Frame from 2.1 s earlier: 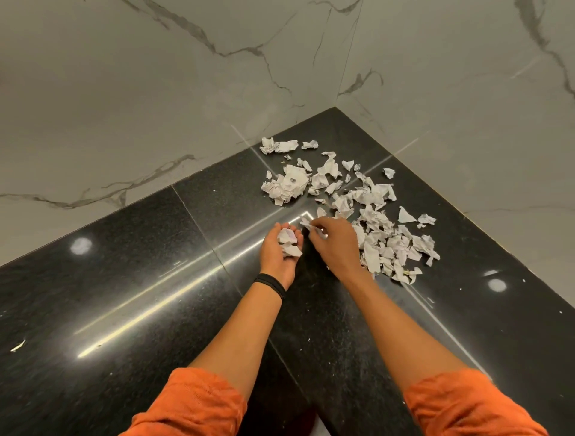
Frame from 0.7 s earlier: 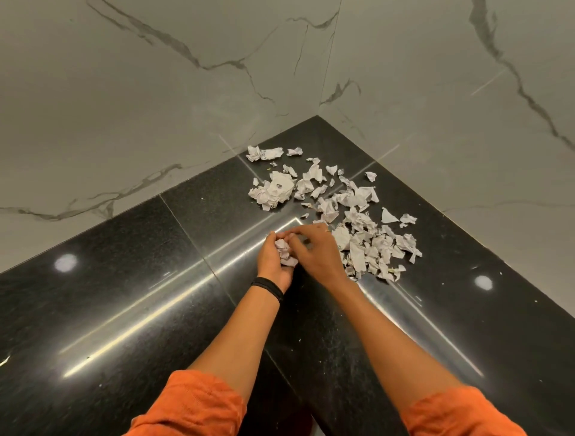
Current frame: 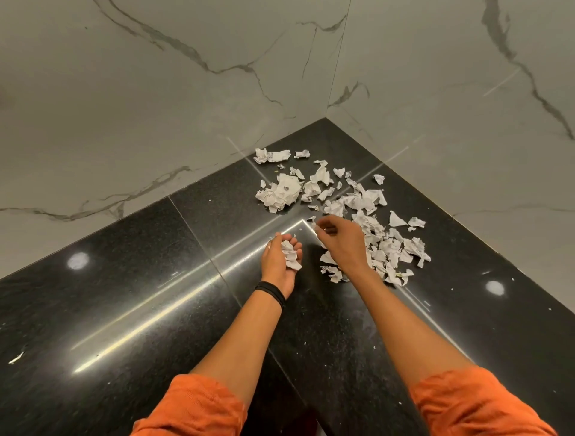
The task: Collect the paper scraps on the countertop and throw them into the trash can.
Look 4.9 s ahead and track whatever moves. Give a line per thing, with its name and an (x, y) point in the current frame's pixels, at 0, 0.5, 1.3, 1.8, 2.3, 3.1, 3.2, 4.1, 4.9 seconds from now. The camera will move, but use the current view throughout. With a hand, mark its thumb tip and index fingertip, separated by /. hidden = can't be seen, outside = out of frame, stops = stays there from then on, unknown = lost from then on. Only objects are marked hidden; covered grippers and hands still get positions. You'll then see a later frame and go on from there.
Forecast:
handful of white paper scraps: (290, 255) (280, 256) (276, 254) (283, 257) (280, 252) (284, 246) (285, 243) (283, 241) (273, 237)
left hand: (281, 235)/(292, 237) (269, 237)/(278, 241) (265, 233)/(275, 237) (273, 235)/(294, 238) (268, 232)/(280, 236) (271, 229)/(285, 230) (275, 227)/(290, 228) (270, 225)/(284, 225) (263, 220)/(276, 220)
right hand: (317, 228)/(317, 225) (302, 235)/(300, 227) (300, 228)/(296, 226) (284, 251)/(284, 244) (302, 232)/(300, 224) (293, 227)/(296, 221) (287, 237)/(291, 229) (310, 219)/(305, 219) (283, 205)/(285, 183)

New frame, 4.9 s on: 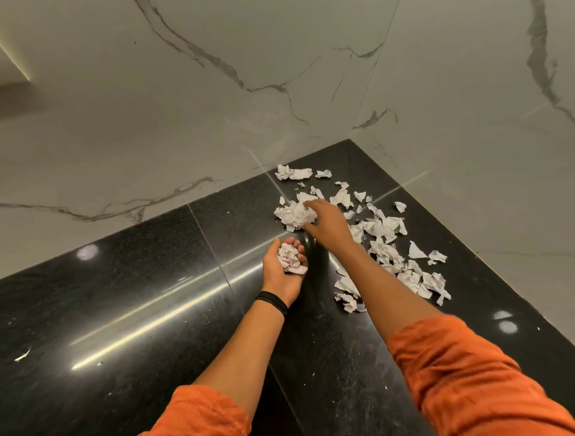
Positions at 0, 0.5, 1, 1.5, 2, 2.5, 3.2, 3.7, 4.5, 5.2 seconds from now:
handful of white paper scraps: (290, 258) (286, 263) (295, 258) (284, 257) (269, 256) (280, 254) (290, 245) (298, 262) (295, 417) outside
large crumpled white paper clump: (296, 215) (304, 211) (290, 256) (279, 265) (267, 252) (278, 254) (285, 264) (286, 292) outside outside
left hand: (281, 240)/(294, 241) (278, 241)/(292, 242) (280, 249)/(301, 243) (276, 242)/(296, 241) (264, 233)/(281, 233) (278, 235)/(290, 236) (286, 242)/(304, 239) (281, 272)/(304, 264) outside outside
right hand: (302, 225)/(306, 203) (299, 222)/(317, 192) (293, 276)/(292, 237) (280, 248)/(281, 226) (289, 236)/(292, 212) (306, 221)/(304, 215) (298, 270)/(292, 239) (306, 281)/(301, 272) outside outside

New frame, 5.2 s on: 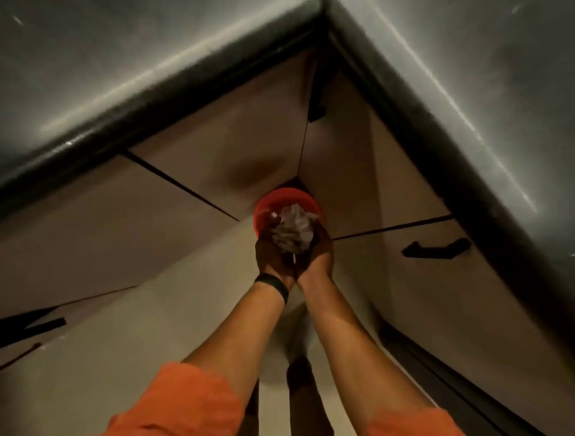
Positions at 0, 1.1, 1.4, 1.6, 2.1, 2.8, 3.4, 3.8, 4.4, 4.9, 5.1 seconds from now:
handful of white paper scraps: (293, 229) (295, 215) stops
left hand: (276, 227)/(286, 222) (227, 207)/(272, 192) (177, 122)/(297, 106) outside outside outside outside outside outside outside outside
right hand: (314, 232)/(301, 227) (316, 219)/(308, 202) (380, 142)/(351, 99) (434, 38)/outside outside outside outside outside outside outside outside

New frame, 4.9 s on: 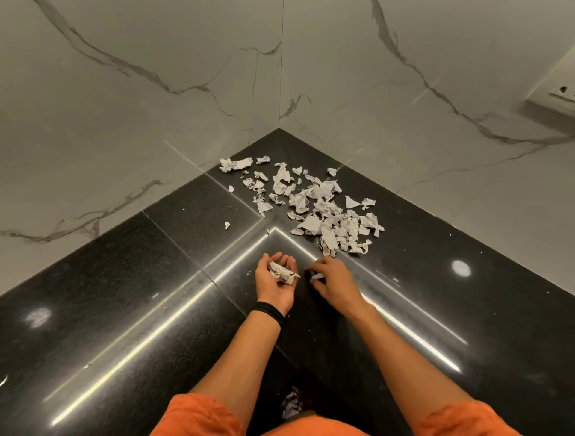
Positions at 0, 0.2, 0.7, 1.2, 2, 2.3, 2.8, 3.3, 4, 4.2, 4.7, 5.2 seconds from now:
handful of white paper scraps: (283, 273) (288, 277) (302, 269) (308, 270) (288, 272) (302, 272) (281, 272) (299, 271) (298, 273) (296, 275) (310, 266) (301, 272)
left hand: (270, 254)/(284, 255) (277, 254)/(291, 259) (295, 249)/(307, 253) (300, 250)/(312, 254) (279, 252)/(290, 256) (296, 251)/(314, 254) (275, 250)/(285, 254) (289, 251)/(306, 253) (288, 255)/(303, 256) (286, 256)/(301, 258) (300, 250)/(314, 250) (292, 255)/(306, 256)
right hand: (315, 278)/(306, 268) (316, 279)/(310, 272) (325, 242)/(326, 231) (338, 246)/(339, 239) (315, 266)/(310, 261) (303, 261)/(305, 251) (308, 273)/(303, 269) (302, 263)/(301, 253) (332, 257)/(329, 257) (334, 261)/(330, 263) (324, 253)/(320, 247) (332, 276)/(329, 270)

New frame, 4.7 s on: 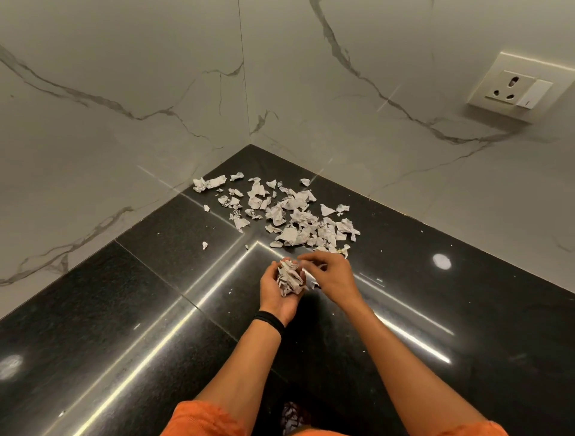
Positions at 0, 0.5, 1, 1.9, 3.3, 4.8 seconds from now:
handful of white paper scraps: (290, 278) (282, 284) (278, 275) (274, 266) (275, 275) (275, 276)
left hand: (280, 262)/(293, 261) (272, 268)/(286, 268) (269, 260)/(281, 258) (265, 250)/(278, 251) (268, 256)/(282, 253) (263, 264)/(277, 258)
right hand: (302, 263)/(298, 258) (314, 285)/(310, 279) (292, 253)/(286, 245) (270, 271)/(272, 264) (275, 257)/(271, 256) (306, 257)/(301, 248)

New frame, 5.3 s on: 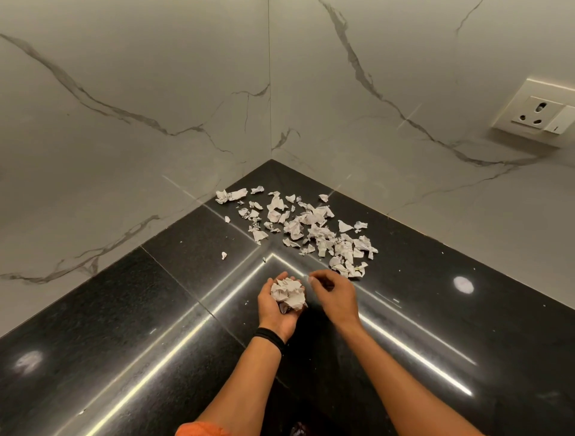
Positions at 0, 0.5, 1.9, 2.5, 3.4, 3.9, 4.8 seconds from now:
handful of white paper scraps: (288, 293) (299, 289) (307, 290) (319, 284) (316, 278) (316, 278) (313, 283)
left hand: (274, 279)/(290, 276) (288, 274)/(303, 271) (307, 271)/(327, 272) (311, 263)/(325, 264) (311, 263)/(325, 265) (307, 263)/(323, 262) (302, 264)/(318, 263)
right hand: (310, 278)/(309, 276) (312, 268)/(306, 267) (310, 280)/(305, 273) (353, 267)/(357, 259) (314, 286)/(313, 277) (334, 263)/(330, 259) (331, 261)/(331, 254)

